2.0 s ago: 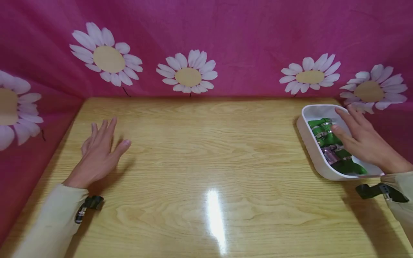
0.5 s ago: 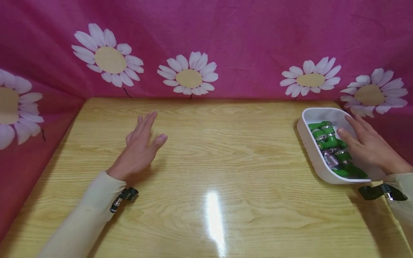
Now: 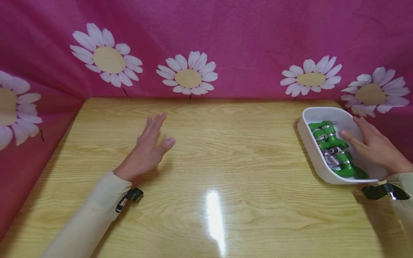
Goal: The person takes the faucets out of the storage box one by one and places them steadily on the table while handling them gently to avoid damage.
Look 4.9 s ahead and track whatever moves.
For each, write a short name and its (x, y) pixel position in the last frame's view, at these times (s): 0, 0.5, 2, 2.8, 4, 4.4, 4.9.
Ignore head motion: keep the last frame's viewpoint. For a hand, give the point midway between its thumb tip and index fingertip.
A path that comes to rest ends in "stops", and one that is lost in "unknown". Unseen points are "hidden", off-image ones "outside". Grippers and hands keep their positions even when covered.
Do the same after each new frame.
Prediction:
white plastic storage box: (338, 145) (337, 145) (337, 145) (329, 145) (308, 142) (300, 142) (291, 142)
green faucet with metal tip: (348, 168) (348, 168) (348, 168) (340, 167) (315, 164) (308, 163) (299, 164)
left hand: (174, 126) (184, 126) (238, 128) (254, 129) (257, 134) (263, 136) (266, 135)
right hand: (345, 124) (350, 130) (356, 132) (348, 130) (324, 126) (317, 126) (308, 127)

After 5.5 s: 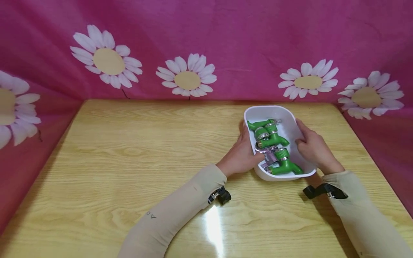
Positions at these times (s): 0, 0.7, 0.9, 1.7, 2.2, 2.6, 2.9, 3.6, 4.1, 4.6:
white plastic storage box: (277, 143) (269, 143) (266, 143) (253, 144) (247, 144) (245, 143) (243, 144) (237, 144) (234, 145) (228, 145)
green faucet with metal tip: (285, 165) (275, 165) (271, 165) (259, 165) (253, 165) (250, 165) (248, 165) (243, 166) (240, 166) (234, 166)
left hand: (255, 136) (247, 136) (243, 137) (231, 138) (224, 138) (222, 137) (221, 138) (216, 139) (213, 139) (207, 139)
right hand: (295, 128) (288, 129) (285, 129) (274, 128) (268, 129) (266, 128) (265, 128) (260, 128) (257, 128) (252, 129)

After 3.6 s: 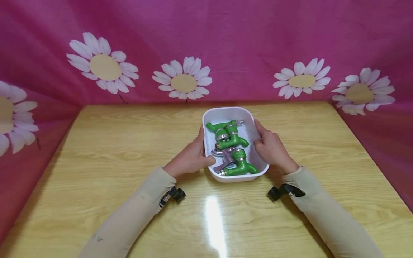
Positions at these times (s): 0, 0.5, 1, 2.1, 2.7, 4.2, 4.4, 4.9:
white plastic storage box: (234, 144) (232, 145) (225, 145) (220, 146) (215, 145) (204, 146) (201, 146) (191, 147)
green faucet with metal tip: (241, 166) (238, 166) (232, 166) (227, 167) (222, 166) (211, 167) (207, 167) (198, 169)
left hand: (214, 140) (210, 140) (205, 140) (199, 141) (193, 141) (184, 141) (181, 141) (172, 143)
right hand: (256, 128) (254, 128) (248, 129) (244, 129) (239, 129) (229, 131) (226, 131) (218, 134)

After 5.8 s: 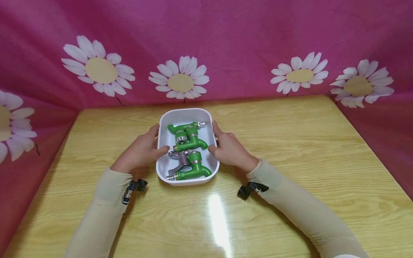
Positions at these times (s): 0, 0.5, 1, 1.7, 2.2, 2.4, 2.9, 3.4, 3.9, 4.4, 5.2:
right hand: (214, 132) (214, 133) (214, 132) (215, 133) (214, 133) (214, 133) (214, 132) (213, 131) (213, 130) (206, 134) (196, 149)

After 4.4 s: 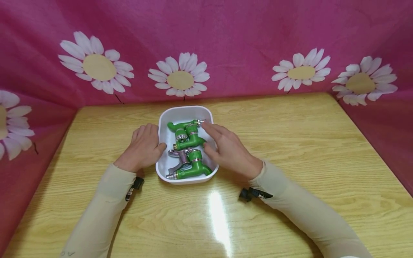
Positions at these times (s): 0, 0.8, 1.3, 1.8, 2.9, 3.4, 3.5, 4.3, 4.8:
right hand: (206, 133) (196, 148) (194, 156) (194, 163) (198, 167) (197, 169) stops

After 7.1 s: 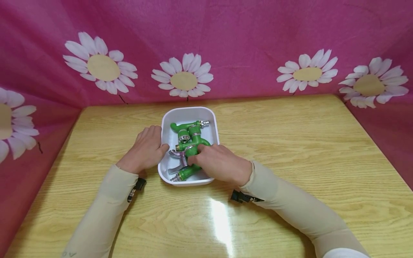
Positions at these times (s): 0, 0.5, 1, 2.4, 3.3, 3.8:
right hand: (198, 165) (198, 165) (197, 164) (198, 159) (198, 157) (197, 156)

